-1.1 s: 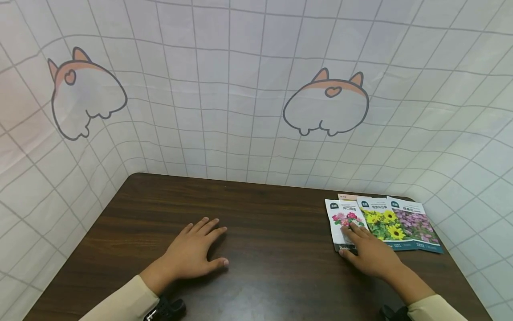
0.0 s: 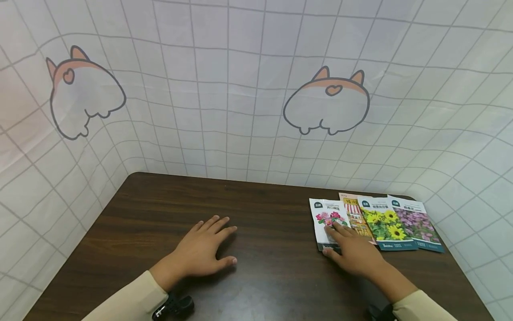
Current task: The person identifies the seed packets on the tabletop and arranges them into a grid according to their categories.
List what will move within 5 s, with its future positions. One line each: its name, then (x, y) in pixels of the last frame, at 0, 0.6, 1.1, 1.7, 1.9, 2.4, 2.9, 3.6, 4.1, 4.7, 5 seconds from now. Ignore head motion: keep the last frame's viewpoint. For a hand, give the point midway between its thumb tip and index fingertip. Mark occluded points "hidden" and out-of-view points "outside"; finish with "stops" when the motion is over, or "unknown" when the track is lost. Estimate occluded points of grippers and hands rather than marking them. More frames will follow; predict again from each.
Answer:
left hand: (237, 239) (240, 240) (246, 241) (271, 241) (283, 244) (304, 249) unknown
right hand: (321, 235) (318, 235) (316, 234) (339, 227) (344, 227) (351, 226) (352, 228) (351, 230) stops

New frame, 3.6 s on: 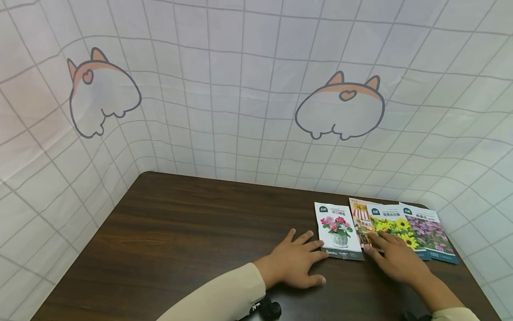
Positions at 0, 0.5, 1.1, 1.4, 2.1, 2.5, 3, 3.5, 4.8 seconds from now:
white seed packet with pink lotus flowers: (337, 231) (335, 233) hidden hidden (326, 239) (323, 240) (319, 242) hidden (303, 245)

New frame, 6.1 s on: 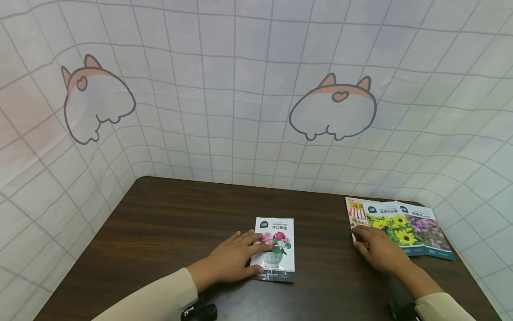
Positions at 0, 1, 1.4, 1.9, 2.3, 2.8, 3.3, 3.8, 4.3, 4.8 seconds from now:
white seed packet with pink lotus flowers: (274, 249) (259, 254) (255, 259) (251, 264) (248, 267) stops
left hand: (267, 253) (252, 261) (248, 265) (244, 271) (242, 274) unknown

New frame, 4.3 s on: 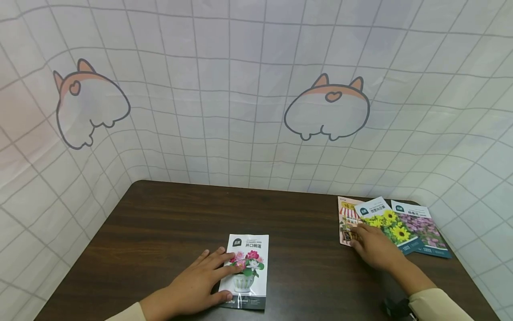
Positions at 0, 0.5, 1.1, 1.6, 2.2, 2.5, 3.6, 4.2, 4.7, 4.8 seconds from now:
peach seed packet with striped awning drawing: (355, 222) (356, 222) (353, 224) (349, 229) (346, 233) (342, 235) (333, 249) (329, 256) (325, 262) (323, 264)
seed packet with yellow sunflowers: (387, 225) (396, 229) stops
right hand: (345, 233) (345, 233) (343, 236) (342, 238) (339, 242) (337, 244) (326, 256) (322, 264) (318, 270) (316, 271)

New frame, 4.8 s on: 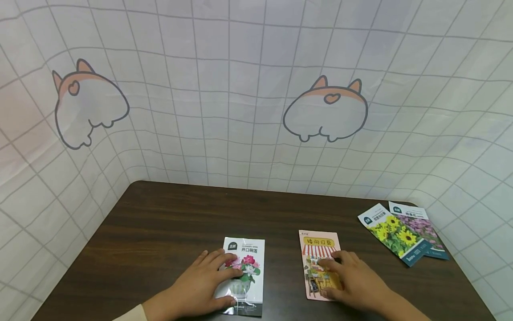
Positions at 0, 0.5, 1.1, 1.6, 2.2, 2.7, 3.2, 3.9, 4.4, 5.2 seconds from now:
peach seed packet with striped awning drawing: (321, 265) (317, 271) (311, 277) (307, 282) (304, 284) stops
right hand: (315, 272) (310, 278) (304, 284) (300, 288) (297, 290) (298, 291) (298, 293) (299, 292) (301, 296) (337, 246)

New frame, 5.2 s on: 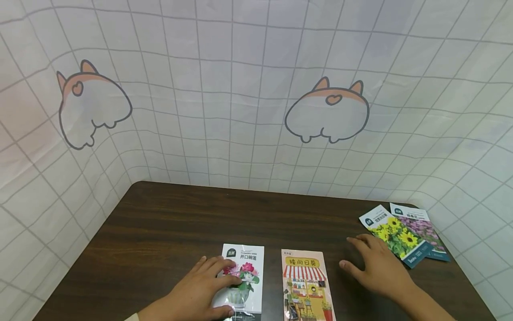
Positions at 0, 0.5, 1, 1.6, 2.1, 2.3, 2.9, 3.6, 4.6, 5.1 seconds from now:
seed packet with yellow sunflowers: (393, 235) (393, 235) (391, 234) (379, 231) (375, 230) (375, 230) (371, 230) (347, 224) (319, 219) (310, 220)
right hand: (338, 247) (370, 238) (371, 242) (362, 242) (365, 235) (368, 236) (362, 240) (340, 233) (314, 227) (307, 227)

